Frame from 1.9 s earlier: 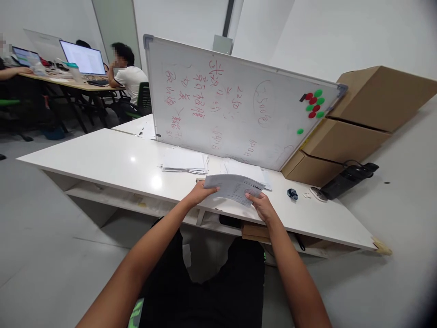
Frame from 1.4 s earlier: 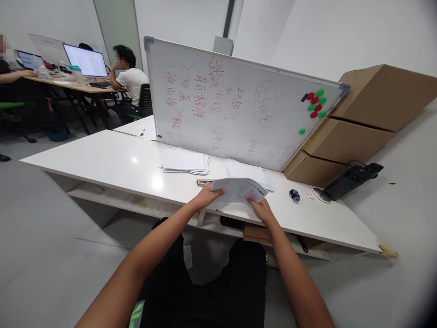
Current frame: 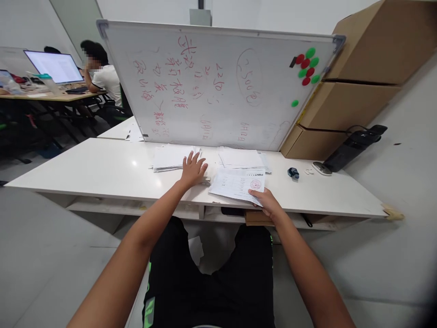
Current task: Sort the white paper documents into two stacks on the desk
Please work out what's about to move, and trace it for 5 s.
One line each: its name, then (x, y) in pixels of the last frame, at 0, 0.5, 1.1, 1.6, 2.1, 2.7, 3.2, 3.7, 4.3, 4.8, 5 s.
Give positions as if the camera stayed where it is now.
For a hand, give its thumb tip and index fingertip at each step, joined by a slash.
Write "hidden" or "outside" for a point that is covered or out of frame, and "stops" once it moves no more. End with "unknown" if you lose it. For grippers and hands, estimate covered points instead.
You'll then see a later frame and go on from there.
printed paper bundle with red stamp: (238, 184) (219, 185) (227, 187) (251, 192) (229, 151) (174, 159) stops
beige stapler: (201, 179) (202, 179) (202, 179) (204, 181) (204, 182) (204, 181) (202, 177) (200, 173) (194, 169) (194, 174) (194, 174)
left hand: (205, 166)/(206, 161) (208, 170)/(207, 164) (209, 170)/(209, 164) (208, 170)/(208, 166) (209, 171)/(208, 169) (209, 171)/(208, 172) (207, 169)/(203, 173) (208, 176)/(205, 174) (204, 166)/(202, 167) (237, 179)/(235, 174) (235, 179)/(234, 174)
right hand: (248, 191)/(249, 189) (230, 190)/(230, 186) (239, 191)/(238, 188) (263, 198)/(264, 195) (236, 162)/(241, 161) (197, 154)/(202, 152) (230, 168)/(236, 161) (236, 164)/(234, 166) (239, 167)/(234, 166) (244, 162)/(240, 165) (240, 169)/(237, 163)

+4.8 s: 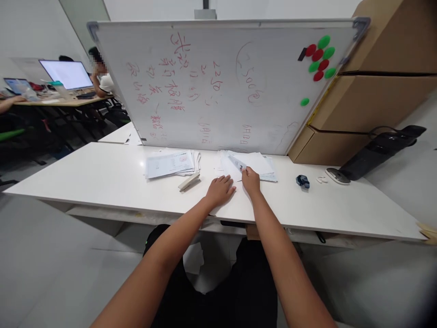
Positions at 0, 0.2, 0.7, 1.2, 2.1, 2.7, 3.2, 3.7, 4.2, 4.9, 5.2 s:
white paper bundle: (251, 163) (249, 164) (247, 166) (245, 167) (220, 236) (224, 239) (220, 239) (222, 240) (223, 180) (215, 198) (216, 198)
left hand: (236, 189)/(235, 182) (234, 189)/(234, 182) (233, 189)/(233, 182) (234, 186)/(233, 183) (195, 230)/(199, 227) (196, 231)/(202, 234) (192, 235)/(206, 235) (194, 235)/(204, 232) (197, 192)/(200, 184) (201, 195)/(202, 186) (204, 193)/(204, 188)
right hand: (245, 170)/(241, 172) (240, 177)/(238, 170) (240, 182)/(238, 171) (245, 174)/(243, 172) (246, 242)/(253, 235) (255, 241)/(255, 247) (256, 233)/(254, 227) (261, 235)/(257, 227) (251, 185)/(252, 178) (232, 196)/(233, 188) (235, 200)/(235, 197)

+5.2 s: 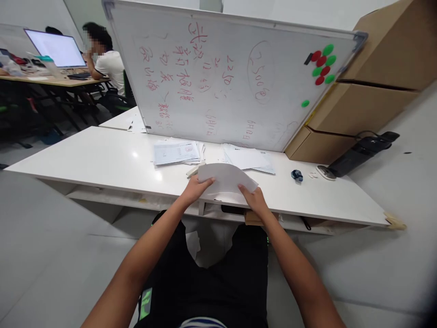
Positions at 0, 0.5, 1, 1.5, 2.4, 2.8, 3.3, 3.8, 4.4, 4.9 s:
beige stapler: (193, 171) (200, 177) (201, 180) (204, 183) (204, 180) (205, 183) (208, 183) (202, 180) (197, 176) (199, 177)
white paper bundle: (226, 182) (245, 190) (225, 194) (223, 195) (247, 201) (231, 154) (182, 152) stops
left hand: (214, 178)/(212, 175) (200, 179)/(200, 176) (204, 167)/(204, 165) (204, 173)/(204, 169) (203, 169)/(204, 167) (204, 171)/(207, 173) (204, 170)/(206, 174) (199, 167)/(200, 173) (177, 165)/(193, 168) (241, 174)/(234, 166)
right hand: (241, 186)/(239, 185) (254, 197)/(255, 195) (238, 198)/(239, 196) (233, 197)/(236, 196) (258, 206)/(261, 204) (228, 167)/(231, 163) (194, 155)/(203, 152) (238, 169)/(241, 160) (245, 165)/(243, 166) (246, 165)/(245, 167)

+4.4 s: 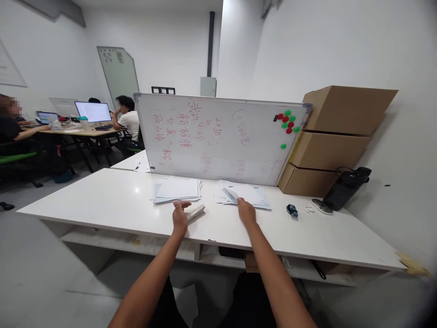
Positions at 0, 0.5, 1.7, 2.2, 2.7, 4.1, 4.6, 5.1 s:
white paper bundle: (247, 194) (248, 195) (244, 193) (244, 195) (246, 194) (220, 245) (224, 244) (233, 252)
left hand: (174, 204)/(189, 205) (236, 211)/(229, 203) (234, 210)/(227, 201) (232, 210)/(227, 202) (232, 211)/(227, 201) (206, 258)/(211, 259) (209, 257)/(214, 257) (208, 260)/(211, 263)
right hand: (239, 201)/(239, 202) (241, 201)/(241, 203) (238, 200)/(239, 203) (231, 202)/(236, 199) (234, 200)/(236, 200) (212, 278)/(211, 254) (213, 279)/(216, 253) (257, 259)/(257, 251)

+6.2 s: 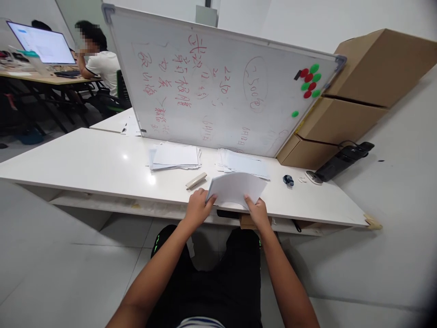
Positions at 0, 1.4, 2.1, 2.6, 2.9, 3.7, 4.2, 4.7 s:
white paper bundle: (237, 190) (220, 197) (245, 203) (243, 203) (250, 173) (180, 156) stops
left hand: (215, 194)/(213, 198) (202, 179)/(204, 178) (200, 178)/(202, 179) (201, 178)/(202, 179) (208, 176)/(202, 180) (205, 175)/(202, 178) (206, 174)/(201, 175) (204, 171)/(198, 173)
right hand: (245, 195)/(245, 192) (233, 201)/(233, 198) (261, 210)/(262, 206) (261, 210)/(262, 205) (262, 185)/(265, 180) (200, 155)/(204, 153) (237, 173)/(242, 166) (246, 169)/(244, 171)

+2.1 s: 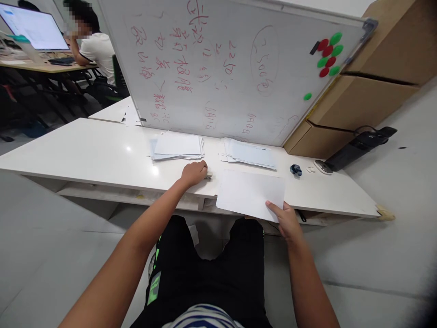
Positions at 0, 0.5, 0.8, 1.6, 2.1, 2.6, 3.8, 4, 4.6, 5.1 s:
white paper bundle: (251, 194) (248, 194) (256, 163) (181, 147) stops
bluish-white paper bundle: (251, 154) (251, 154) (251, 154) (251, 154) (251, 154) (257, 156) (258, 156) (258, 156) (261, 155) (262, 155)
left hand: (203, 169)/(205, 169) (204, 169)/(205, 170) (211, 166)/(205, 171) (207, 166)/(205, 169) (209, 165)/(203, 166) (207, 162)/(201, 163) (207, 162)/(203, 166) (208, 162)/(203, 165) (245, 176)/(243, 169) (250, 164)/(245, 162)
right hand: (267, 201)/(267, 197) (267, 201)/(268, 196) (268, 175)/(272, 170) (203, 146)/(207, 143) (241, 163)/(247, 156) (251, 159)/(248, 161) (249, 161)/(250, 157) (248, 160)/(250, 157) (250, 157)/(250, 157) (251, 157)/(250, 159)

